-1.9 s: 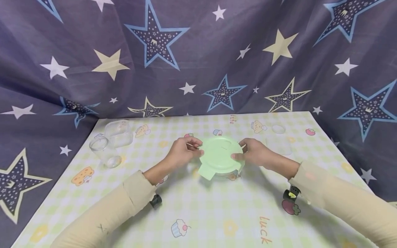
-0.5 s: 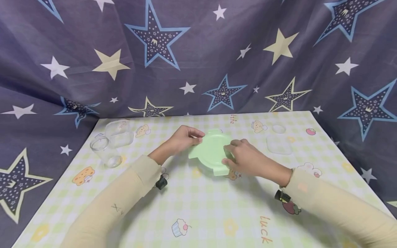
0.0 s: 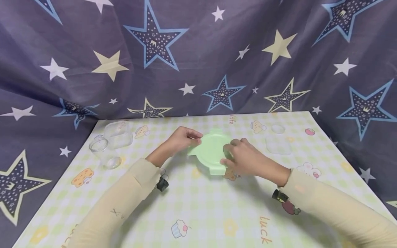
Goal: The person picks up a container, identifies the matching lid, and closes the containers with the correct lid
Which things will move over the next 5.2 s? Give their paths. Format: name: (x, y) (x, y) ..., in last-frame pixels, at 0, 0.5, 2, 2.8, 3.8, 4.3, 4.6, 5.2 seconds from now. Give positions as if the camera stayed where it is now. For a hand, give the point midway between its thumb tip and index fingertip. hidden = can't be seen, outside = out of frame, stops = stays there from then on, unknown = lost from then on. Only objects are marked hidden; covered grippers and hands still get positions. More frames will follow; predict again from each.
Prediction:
left hand: (197, 139) (193, 144) (194, 143) (195, 143) (194, 142) (200, 147) (197, 144) (196, 143)
right hand: (219, 157) (220, 151) (210, 143) stops

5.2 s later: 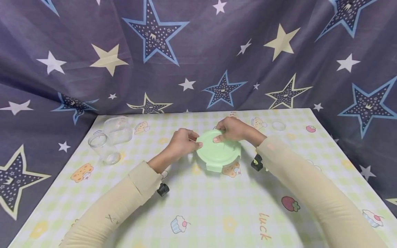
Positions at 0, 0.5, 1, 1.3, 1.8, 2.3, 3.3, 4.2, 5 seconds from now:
round container with green clip lid: (218, 149) (218, 149) (218, 149) (218, 150) (216, 149) (217, 148) (216, 129) (217, 115) (216, 114)
left hand: (196, 140) (196, 141) (196, 141) (196, 140) (200, 150) (201, 159) (203, 140) (206, 122) (205, 123)
right hand: (209, 138) (209, 138) (210, 138) (210, 135) (218, 153) (224, 160) (224, 137) (223, 119) (223, 119)

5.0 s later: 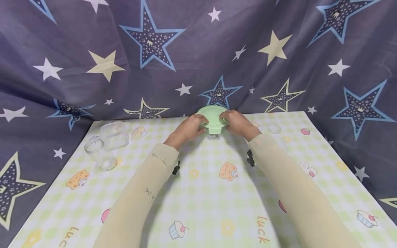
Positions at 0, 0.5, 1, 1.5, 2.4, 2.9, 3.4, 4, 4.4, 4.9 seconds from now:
clear cylindrical jar: (101, 154) (101, 154) (101, 154) (101, 154) (101, 154) (101, 154) (101, 154) (100, 155) (107, 153) (134, 148)
left hand: (202, 127) (202, 126) (200, 126) (182, 125) (115, 128) (82, 137) (89, 148) (100, 150) (106, 147) (133, 140)
right hand: (219, 122) (219, 123) (220, 123) (222, 122) (248, 126) (263, 126) (275, 126) (271, 127) stops

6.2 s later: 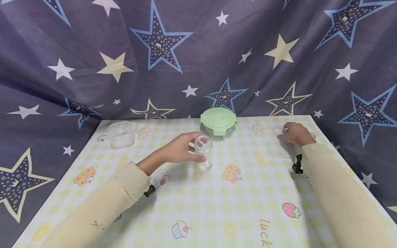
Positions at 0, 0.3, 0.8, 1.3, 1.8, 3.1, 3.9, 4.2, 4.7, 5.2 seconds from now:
clear cylindrical jar: (204, 153) (215, 157) stops
small round translucent lid: (279, 131) (279, 131) (279, 131) (279, 131) (277, 130) (223, 119) (217, 119) stops
left hand: (202, 149) (213, 154) (216, 157) (201, 145) (198, 134) (212, 116) (206, 116) (205, 115) (207, 115) (208, 117)
right hand: (275, 132) (275, 132) (275, 132) (275, 132) (272, 129) (219, 120) (217, 116) (217, 115) (215, 119) (214, 119)

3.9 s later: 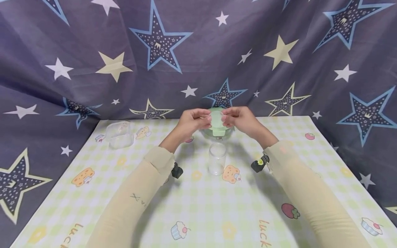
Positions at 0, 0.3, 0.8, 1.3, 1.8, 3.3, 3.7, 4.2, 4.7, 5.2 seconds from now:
small round translucent lid: (216, 119) (216, 118) (216, 118) (214, 119) (218, 125) (218, 147) stops
left hand: (205, 116) (204, 116) (206, 115) (208, 117) (209, 122) (214, 158) stops
right hand: (217, 116) (217, 115) (214, 120) (213, 119) (210, 124) (209, 149) (210, 150) (210, 152) (208, 154) (206, 152)

